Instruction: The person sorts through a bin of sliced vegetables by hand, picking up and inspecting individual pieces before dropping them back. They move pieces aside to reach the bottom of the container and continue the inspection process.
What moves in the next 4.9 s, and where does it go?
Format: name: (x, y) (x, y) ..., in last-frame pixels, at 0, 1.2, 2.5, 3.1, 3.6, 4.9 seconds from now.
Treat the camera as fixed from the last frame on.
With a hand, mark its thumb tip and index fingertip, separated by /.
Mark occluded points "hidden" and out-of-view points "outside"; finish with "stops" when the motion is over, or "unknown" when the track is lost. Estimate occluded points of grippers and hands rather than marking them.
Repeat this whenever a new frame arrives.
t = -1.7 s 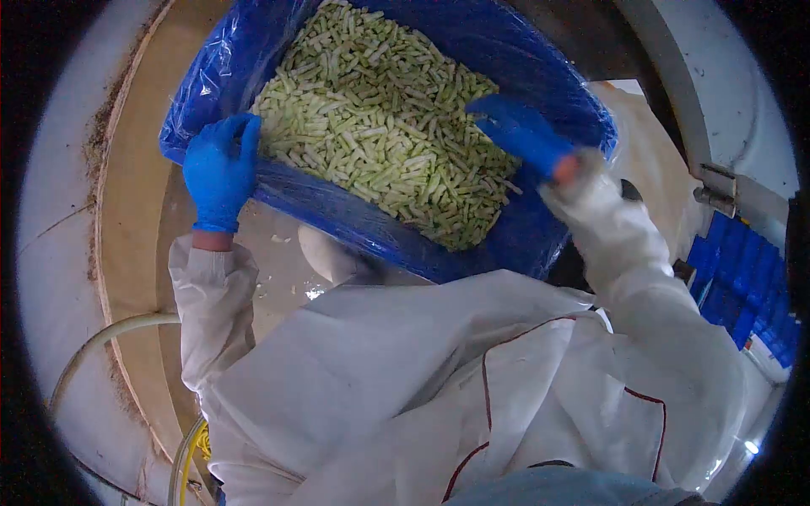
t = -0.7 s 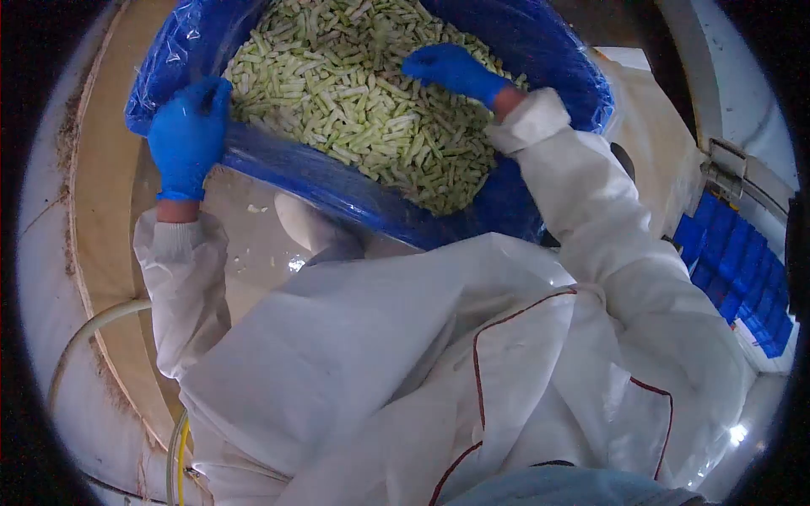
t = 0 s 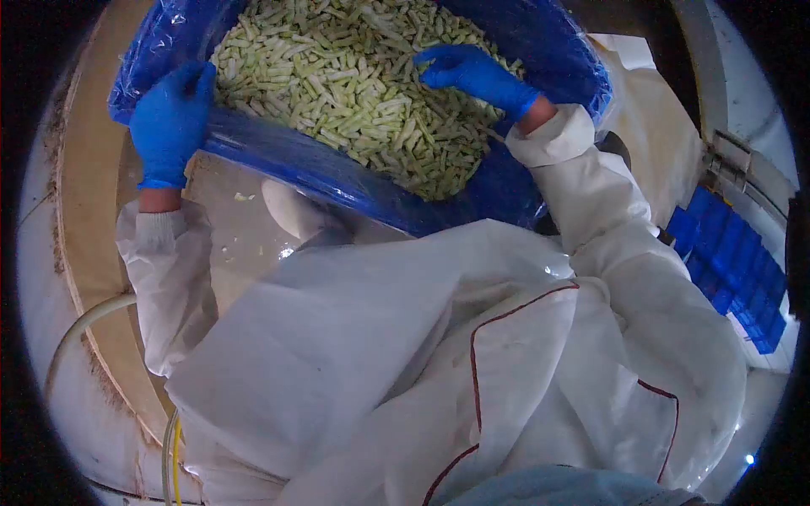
right hand: (428, 78)/(420, 64) (342, 52)/(349, 57) (521, 153)/(525, 148) (507, 150)/(499, 143) (511, 84)/(494, 70) (448, 52)/(436, 41)

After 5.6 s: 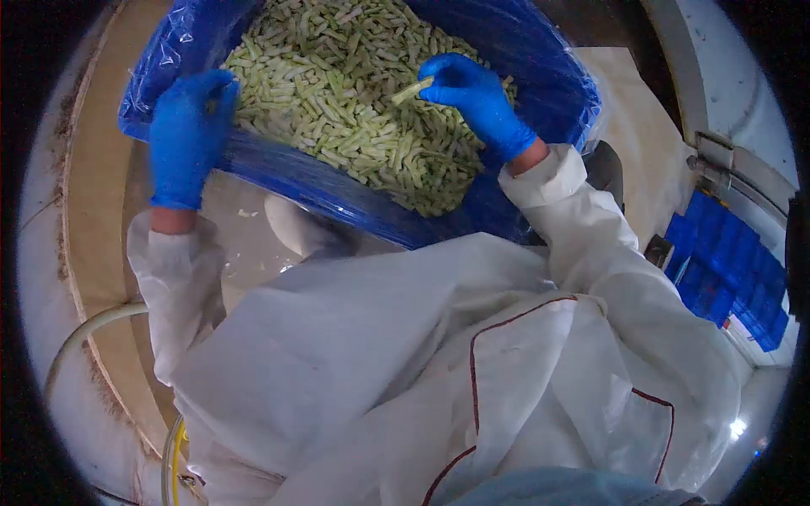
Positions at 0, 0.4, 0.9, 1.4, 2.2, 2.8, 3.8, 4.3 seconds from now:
pale green vegetable slice: (411, 91) (369, 111) (366, 136) (379, 124) hidden hidden hidden hidden
left hand: (235, 86)/(225, 71) (362, 124)/(359, 109) (368, 147)/(363, 133) (375, 141)/(374, 122) (353, 104)/(354, 80) (210, 72)/(202, 69) (215, 73)/(204, 76) (216, 74)/(205, 77)
right hand: (423, 95)/(424, 74) (383, 115)/(378, 100) (384, 132)/(382, 125) (387, 118)/(384, 115) (524, 116)/(518, 106) (551, 144)/(545, 129) (444, 150)/(433, 151) (456, 151)/(450, 146)

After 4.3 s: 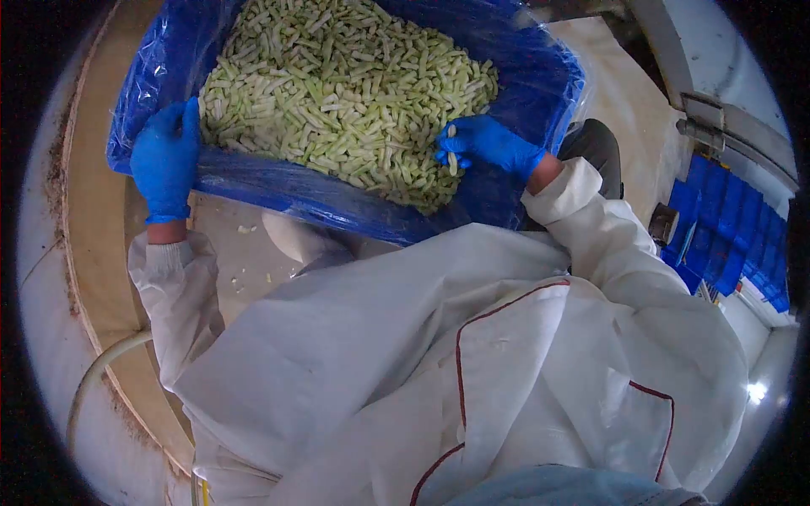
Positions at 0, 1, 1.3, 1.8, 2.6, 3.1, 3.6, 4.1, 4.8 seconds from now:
small bunch of pale green vegetable slices: (452, 154) (439, 149) (433, 167) (420, 161) (392, 148) (387, 150) (406, 179) hidden hidden
left hand: (193, 103)/(183, 106) (194, 102)/(185, 104) (199, 102)/(190, 105) (200, 105)/(191, 105) (368, 147)/(386, 111) (369, 157)/(382, 136) (395, 187)/(398, 168) (210, 73)/(196, 43) (158, 112)/(152, 108)
right hand: (441, 142)/(436, 138) (436, 141)/(429, 153) (428, 169)/(428, 168) (439, 104)/(445, 97) (400, 149)/(384, 150) (381, 169)/(376, 161) (422, 189)/(409, 211) (424, 140)/(413, 107) (248, 108)/(248, 48)

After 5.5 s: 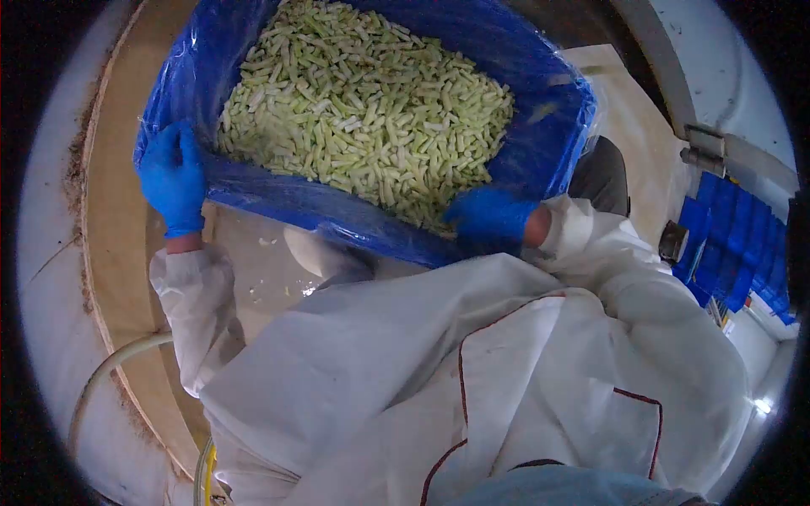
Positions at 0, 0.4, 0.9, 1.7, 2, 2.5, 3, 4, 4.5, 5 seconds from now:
pale green vegetable slice: hidden hidden hidden hidden hidden (425, 139) (404, 160) hidden hidden hidden
left hand: (187, 128)/(183, 122) (186, 128)/(183, 120) (187, 129)/(184, 123) (186, 130)/(183, 123) (186, 129)/(183, 122) (303, 132)/(300, 106) (405, 189)/(387, 172) (302, 137)/(301, 99) (255, 120)/(246, 111) (255, 122)/(248, 121)
right hand: (462, 230)/(453, 221) (479, 207)/(483, 202) (467, 187)/(460, 165) (445, 95)/(438, 81) (450, 96)/(449, 90) (434, 139)/(426, 137) (408, 184)/(405, 185) (545, 166)/(543, 157) (479, 127)/(489, 90) (334, 159)/(319, 102)

